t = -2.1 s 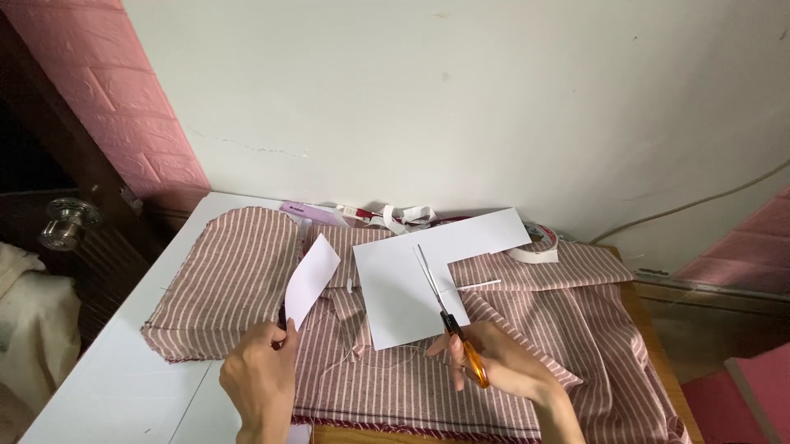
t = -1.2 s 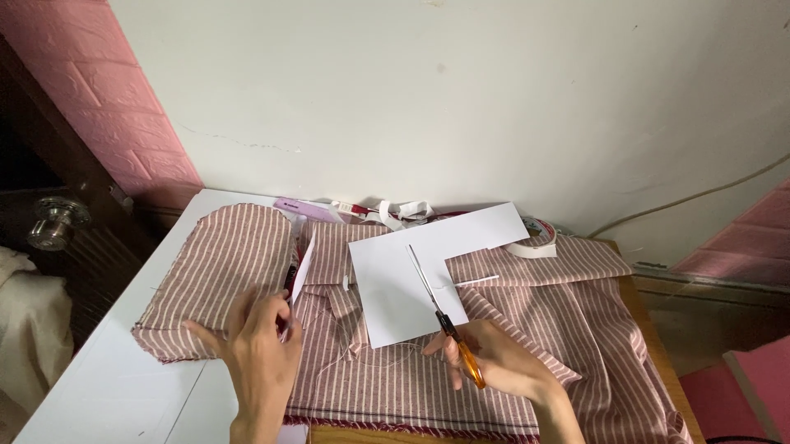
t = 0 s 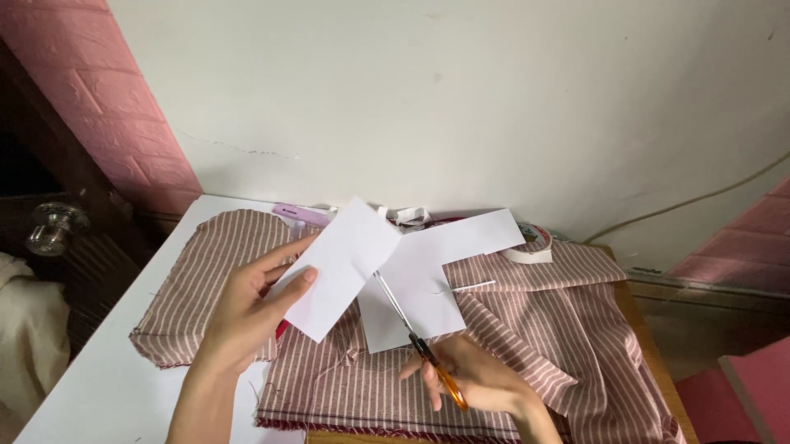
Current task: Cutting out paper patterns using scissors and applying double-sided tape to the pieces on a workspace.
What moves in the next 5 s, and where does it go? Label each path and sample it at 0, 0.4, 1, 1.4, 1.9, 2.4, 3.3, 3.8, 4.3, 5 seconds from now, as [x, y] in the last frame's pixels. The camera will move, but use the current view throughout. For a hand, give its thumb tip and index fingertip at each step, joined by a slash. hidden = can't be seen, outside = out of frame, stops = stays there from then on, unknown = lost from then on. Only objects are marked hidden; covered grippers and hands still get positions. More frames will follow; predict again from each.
orange-handled scissors: [418, 343] [424, 337] [425, 334] [424, 334] [444, 313] [445, 313] [447, 311] [445, 313] [439, 315] [447, 309]
small white paper rectangle: [337, 268] [354, 291] [366, 290] [356, 304] [326, 294] [290, 285] [284, 285] [259, 299] [262, 307] [283, 284]
striped fabric pouch with red zipper: [207, 284] [207, 284] [207, 284] [207, 284] [207, 284] [207, 284] [207, 284] [194, 280] [190, 283] [197, 281]
small white paper offcut: hidden hidden hidden [417, 271] [428, 300] stops
left hand: [314, 276]/[316, 236] [334, 295]/[345, 253] [344, 293]/[355, 253] [343, 302]/[359, 264] [317, 286]/[316, 278] [288, 300]/[270, 294] [284, 299]/[256, 293] [235, 297]/[232, 295] [227, 330]/[247, 284] [268, 289]/[255, 269]
right hand: [419, 361]/[418, 380] [429, 368]/[409, 366] [424, 363]/[410, 378] [418, 365]/[415, 385] [436, 346]/[445, 379] [442, 340]/[430, 371] [444, 340]/[424, 359] [441, 343]/[424, 363] [438, 347]/[423, 366] [436, 336]/[421, 351]

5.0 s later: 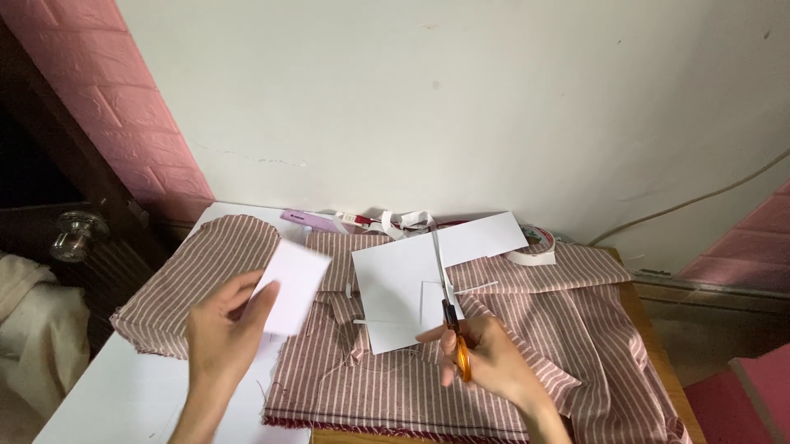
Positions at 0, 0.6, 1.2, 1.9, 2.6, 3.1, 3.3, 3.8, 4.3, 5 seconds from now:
orange-handled scissors: [449, 311] [441, 316] [438, 316] [438, 314] [440, 315] [448, 311] [447, 310] [465, 298] [445, 313] [445, 316]
small white paper rectangle: [290, 287] [391, 241] [394, 244] [391, 240] [403, 272] [412, 280] [413, 280] [403, 269] [400, 257] [388, 237]
left hand: [276, 292]/[263, 272] [374, 246]/[372, 228] [379, 248]/[362, 224] [380, 244]/[378, 225] [393, 276]/[371, 247] [402, 289]/[380, 257] [401, 288]/[381, 259] [396, 275]/[371, 252] [395, 265]/[389, 239] [384, 245]/[379, 220]
right hand: [438, 338]/[425, 352] [439, 325]/[410, 333] [429, 334]/[413, 343] [425, 339]/[420, 360] [425, 328]/[413, 360] [435, 325]/[420, 352] [432, 326]/[418, 351] [464, 309]/[434, 338] [435, 331]/[423, 359] [442, 333]/[421, 359]

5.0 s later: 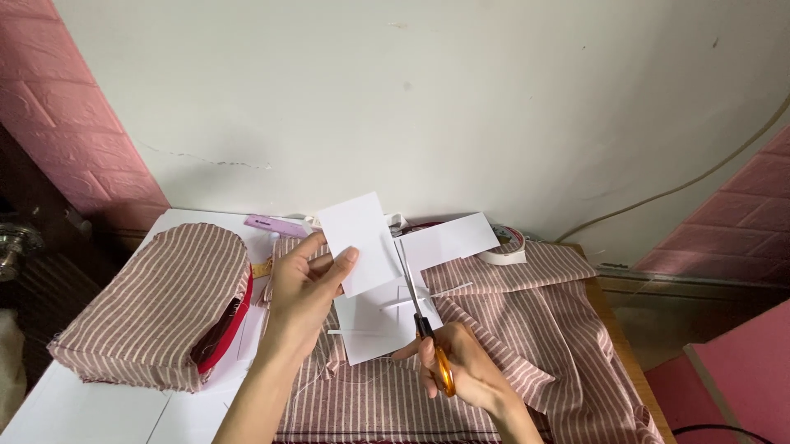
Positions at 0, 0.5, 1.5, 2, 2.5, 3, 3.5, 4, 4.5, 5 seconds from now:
orange-handled scissors: [421, 322] [421, 320] [418, 316] [417, 316] [421, 313] [449, 364] [449, 358] [446, 366] stops
small white paper rectangle: [360, 244] [368, 250] [370, 238] [371, 250] [378, 268] [314, 274] [283, 303] [347, 404] [331, 384] [321, 370]
L-shaped white paper sheet: [418, 253] [418, 253] [418, 253] [418, 253] [418, 253] [418, 253] [418, 253] [418, 253] [418, 253] [379, 272]
left hand: [357, 254]/[350, 226] [362, 261]/[332, 233] [367, 247]/[362, 222] [369, 268]/[369, 242] [374, 285]/[376, 266] [312, 278]/[307, 260] [279, 306]/[282, 292] [346, 404]/[310, 407] [329, 388]/[338, 366] [320, 371]/[329, 359]
right hand: [419, 341]/[398, 368] [416, 344]/[416, 361] [405, 343]/[394, 354] [407, 348]/[394, 358] [420, 348]/[411, 373] [476, 367]/[481, 393] [486, 359]/[483, 362] [377, 349]/[365, 287] [407, 283]/[412, 278] [443, 248]/[431, 224]

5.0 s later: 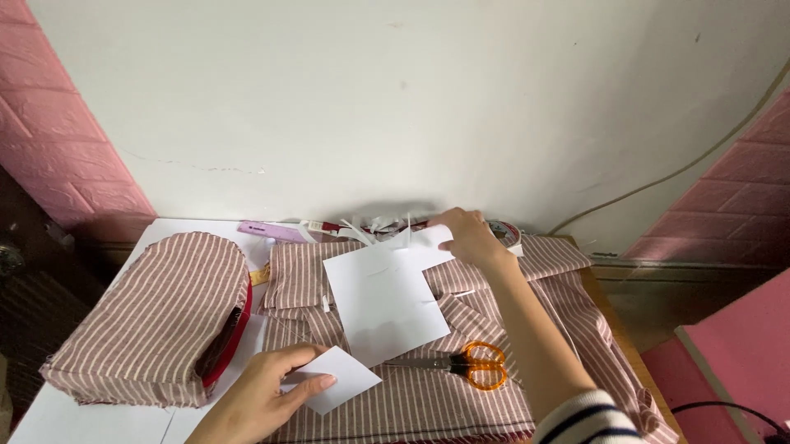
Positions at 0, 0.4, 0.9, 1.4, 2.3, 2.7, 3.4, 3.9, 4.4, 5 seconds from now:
small white paper rectangle: [334, 379] [350, 373] [368, 305] [427, 290] [409, 265] [410, 264] [403, 266] [403, 265] [404, 265] [413, 259]
L-shaped white paper sheet: [393, 276] [396, 269] [428, 137] [452, 147] [469, 150] [473, 149] [458, 150] stops
left hand: [334, 379]/[341, 367] [352, 372]/[339, 385] [366, 304]/[371, 304] [425, 288]/[403, 277] [420, 314]/[410, 275] [410, 293]/[416, 272] [432, 313]/[402, 262] [425, 305]/[410, 265] [425, 305]/[410, 266] [440, 289]/[425, 263]
right hand: [445, 247]/[431, 224] [447, 218]/[449, 224] [512, 145]/[516, 142] [466, 239]/[471, 227] [463, 238]/[478, 202] [456, 242]/[479, 205] [450, 241]/[473, 198] [447, 246]/[471, 199] [450, 245]/[471, 200] [440, 243]/[468, 194]

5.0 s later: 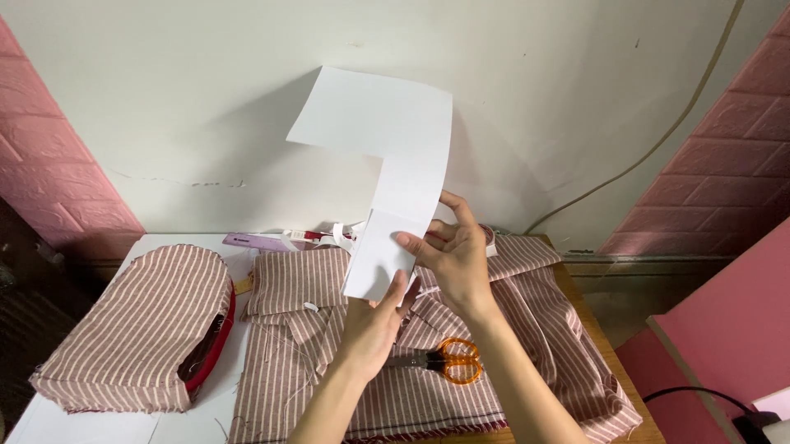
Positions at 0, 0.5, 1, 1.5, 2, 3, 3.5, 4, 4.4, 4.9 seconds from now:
orange-handled scissors: [432, 360] [432, 360] [432, 360] [431, 358] [455, 330] [389, 309] [391, 308] [397, 304] stops
small white paper rectangle: [378, 257] [352, 263] [340, 263] [282, 259] [241, 259] [300, 274] [306, 274] [307, 273] [315, 275] [322, 276]
L-shaped white paper sheet: [405, 154] [410, 156] [410, 159] [377, 172] [346, 164] [370, 192] [378, 187] [378, 184] [384, 184] [390, 183]
left hand: [400, 281]/[395, 261] [402, 277]/[393, 251] [389, 277]/[377, 252] [331, 287]/[328, 253] [291, 290]/[292, 251] [319, 304]/[322, 261] [328, 306]/[337, 280] [327, 303]/[340, 288] [332, 308]/[345, 310] [338, 308]/[347, 308]
right hand: [400, 240]/[426, 194] [395, 243]/[425, 205] [413, 246]/[427, 217] [458, 382]/[455, 369] [475, 345]/[470, 338] [394, 332]/[383, 338] [396, 333]/[381, 339] [410, 329]/[396, 339] [406, 325]/[397, 333] [403, 327]/[401, 335]

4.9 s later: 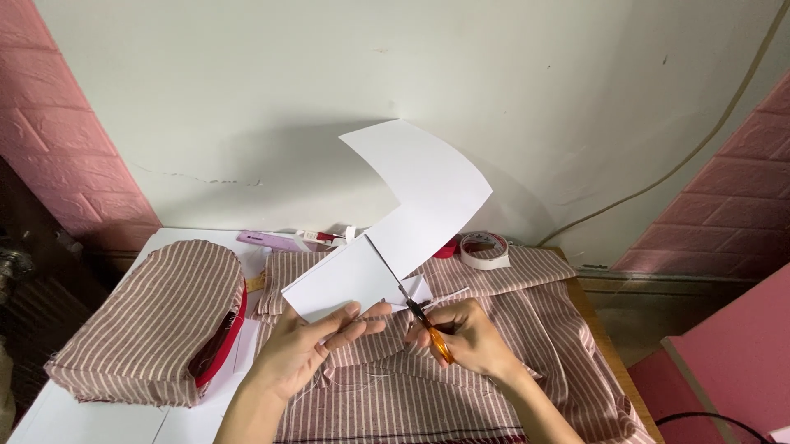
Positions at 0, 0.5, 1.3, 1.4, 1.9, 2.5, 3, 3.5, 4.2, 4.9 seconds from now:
orange-handled scissors: [416, 310] [417, 303] [477, 270] [482, 274] [496, 277] [481, 283] [449, 286] [434, 316] [432, 313] [438, 307]
small white paper rectangle: [338, 280] [343, 278] [400, 267] [406, 265] [420, 258] [411, 262] [375, 244] [383, 251] [378, 248] [396, 263]
L-shaped white paper sheet: [426, 195] [446, 220] stops
left hand: [353, 313]/[362, 314] [355, 307]/[360, 314] [375, 286]/[373, 274] [382, 282]/[379, 266] [395, 271]/[391, 257] [396, 276]/[401, 283] [369, 264]/[375, 255] [378, 269]/[380, 284] [372, 268]/[363, 294] [390, 281]/[376, 307]
right hand: [417, 335]/[414, 343] [417, 320]/[426, 347] [439, 280]/[440, 285] [442, 280]/[443, 285] [453, 277]/[457, 290] [442, 285]/[443, 294] [461, 304]/[419, 323] [435, 341]/[412, 338] [432, 339]/[420, 352] [433, 332]/[429, 344]

